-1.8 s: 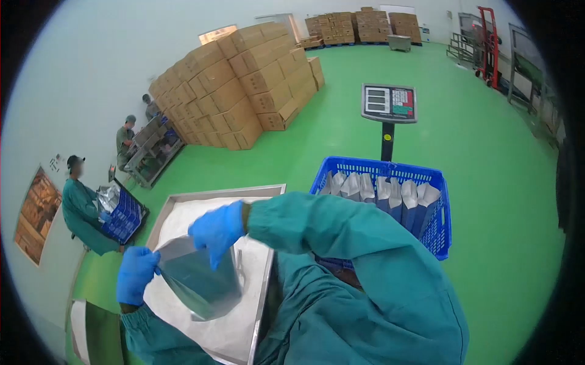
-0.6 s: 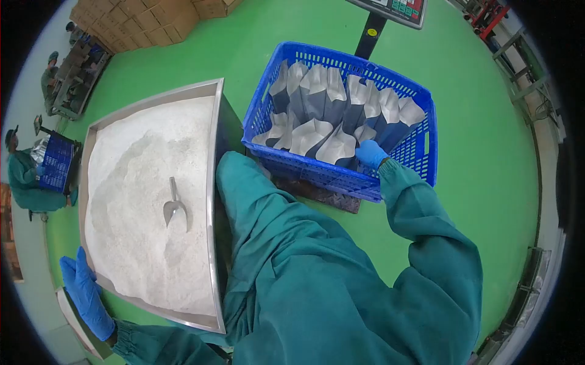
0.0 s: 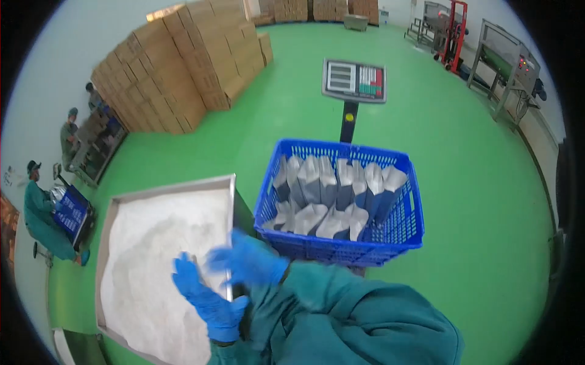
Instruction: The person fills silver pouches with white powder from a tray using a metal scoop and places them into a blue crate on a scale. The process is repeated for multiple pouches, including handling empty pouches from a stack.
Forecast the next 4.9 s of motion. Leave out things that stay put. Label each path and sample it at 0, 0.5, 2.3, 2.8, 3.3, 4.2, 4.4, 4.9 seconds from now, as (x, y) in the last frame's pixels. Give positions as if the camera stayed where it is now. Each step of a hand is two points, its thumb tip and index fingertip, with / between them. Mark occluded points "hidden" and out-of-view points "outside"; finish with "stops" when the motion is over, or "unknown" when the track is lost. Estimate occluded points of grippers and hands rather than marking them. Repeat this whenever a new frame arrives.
metal scoop: (195, 282) (195, 282) hidden hidden hidden (187, 282) (153, 273) (192, 266)
silver foil pouch: hidden outside hidden hidden hidden (117, 323) (133, 336) (146, 326)
left hand: (220, 278)/(181, 262) outside unknown
right hand: (233, 244)/(216, 243) (176, 277)/(177, 284) unknown

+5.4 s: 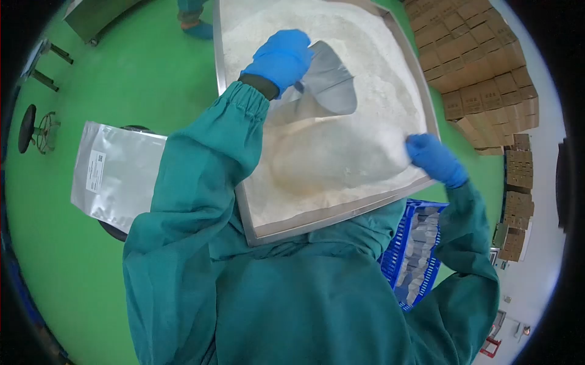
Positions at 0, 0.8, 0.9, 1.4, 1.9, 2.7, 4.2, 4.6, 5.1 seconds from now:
metal scoop: (370, 155) (323, 156) (319, 157) (367, 78) (332, 141) stops
silver foil pouch: (320, 87) (329, 92) (329, 91) (329, 96) (327, 90) (401, 240) (390, 289) (382, 293) (374, 297)
left hand: (310, 49)/(301, 52) (315, 59)/(305, 64) (314, 60)/(303, 64) (315, 56)/(309, 61) (307, 80)/(293, 75) (398, 269)/(378, 266) (459, 184)/(452, 181) (444, 226)/(445, 216) (430, 221)/(434, 206)
right hand: (403, 143)/(404, 150) (334, 160)/(338, 160) (327, 160)/(330, 161) (422, 75)/(428, 85) (355, 82)/(368, 95) (450, 234)/(446, 237) (394, 291)/(388, 295) (400, 305)/(394, 303) (381, 279)/(372, 281)

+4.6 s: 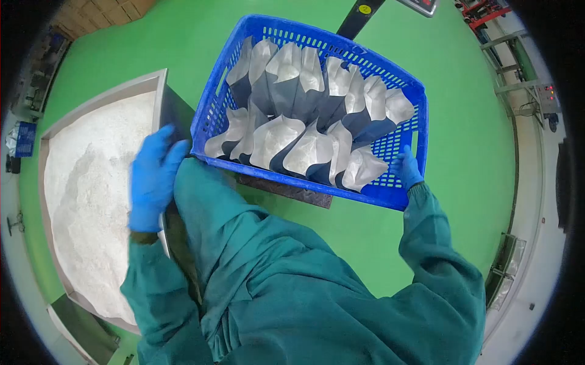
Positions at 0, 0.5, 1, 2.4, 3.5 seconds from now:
silver foil pouch: (362, 169) (370, 173) (352, 166) (346, 184) (346, 184)
left hand: (182, 143)/(169, 132) (219, 112)/(197, 100) (205, 114)/(176, 100) (148, 354)/(151, 343) unknown
right hand: (397, 147)/(391, 151) (347, 150)/(348, 161) (352, 138)/(346, 152) outside unknown

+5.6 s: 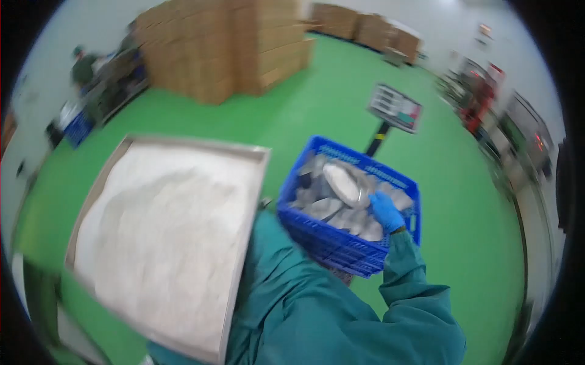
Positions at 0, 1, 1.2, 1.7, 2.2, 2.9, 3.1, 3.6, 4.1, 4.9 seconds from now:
metal scoop: (346, 185) (176, 223) (153, 227) (226, 251) (177, 224) (217, 268) (220, 276) (153, 242) (193, 259) (193, 259)
silver foil pouch: hidden (92, 306) (105, 331) (123, 310) (116, 301) (111, 303) (113, 302) (125, 316) (119, 310) (215, 336)
left hand: (100, 362)/(94, 359) (126, 266)/(120, 266) (125, 266)/(124, 265) (121, 283)/(122, 286) (115, 276)/(117, 280) (123, 280)/(126, 283) (120, 280)/(122, 283) (122, 283)/(126, 286) (116, 297)/(122, 308) (143, 285)/(142, 306)
right hand: (362, 195)/(361, 194) (176, 225)/(175, 222) (139, 234)/(141, 227) (210, 259)/(212, 254) (147, 233)/(155, 228) (204, 287)/(206, 282) (196, 271)/(200, 269) (124, 253)/(126, 243) (136, 248)/(139, 246) (230, 236)/(227, 221)

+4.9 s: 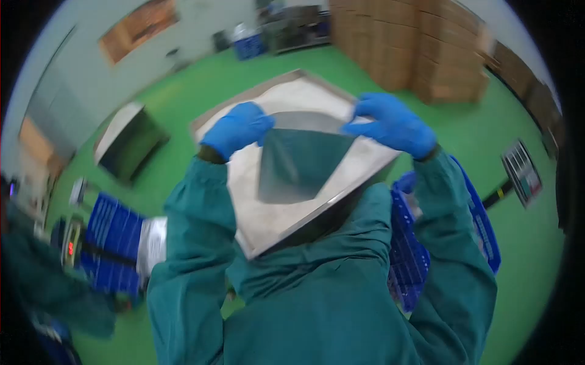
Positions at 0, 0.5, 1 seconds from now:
silver foil pouch: (300, 157) (484, 168) (492, 259)
left hand: (276, 124)/(260, 139) (317, 51)/(309, 73) (354, 107)/(346, 117)
right hand: (350, 130)/(353, 127) (490, 171)/(490, 168) (502, 244)/(503, 252)

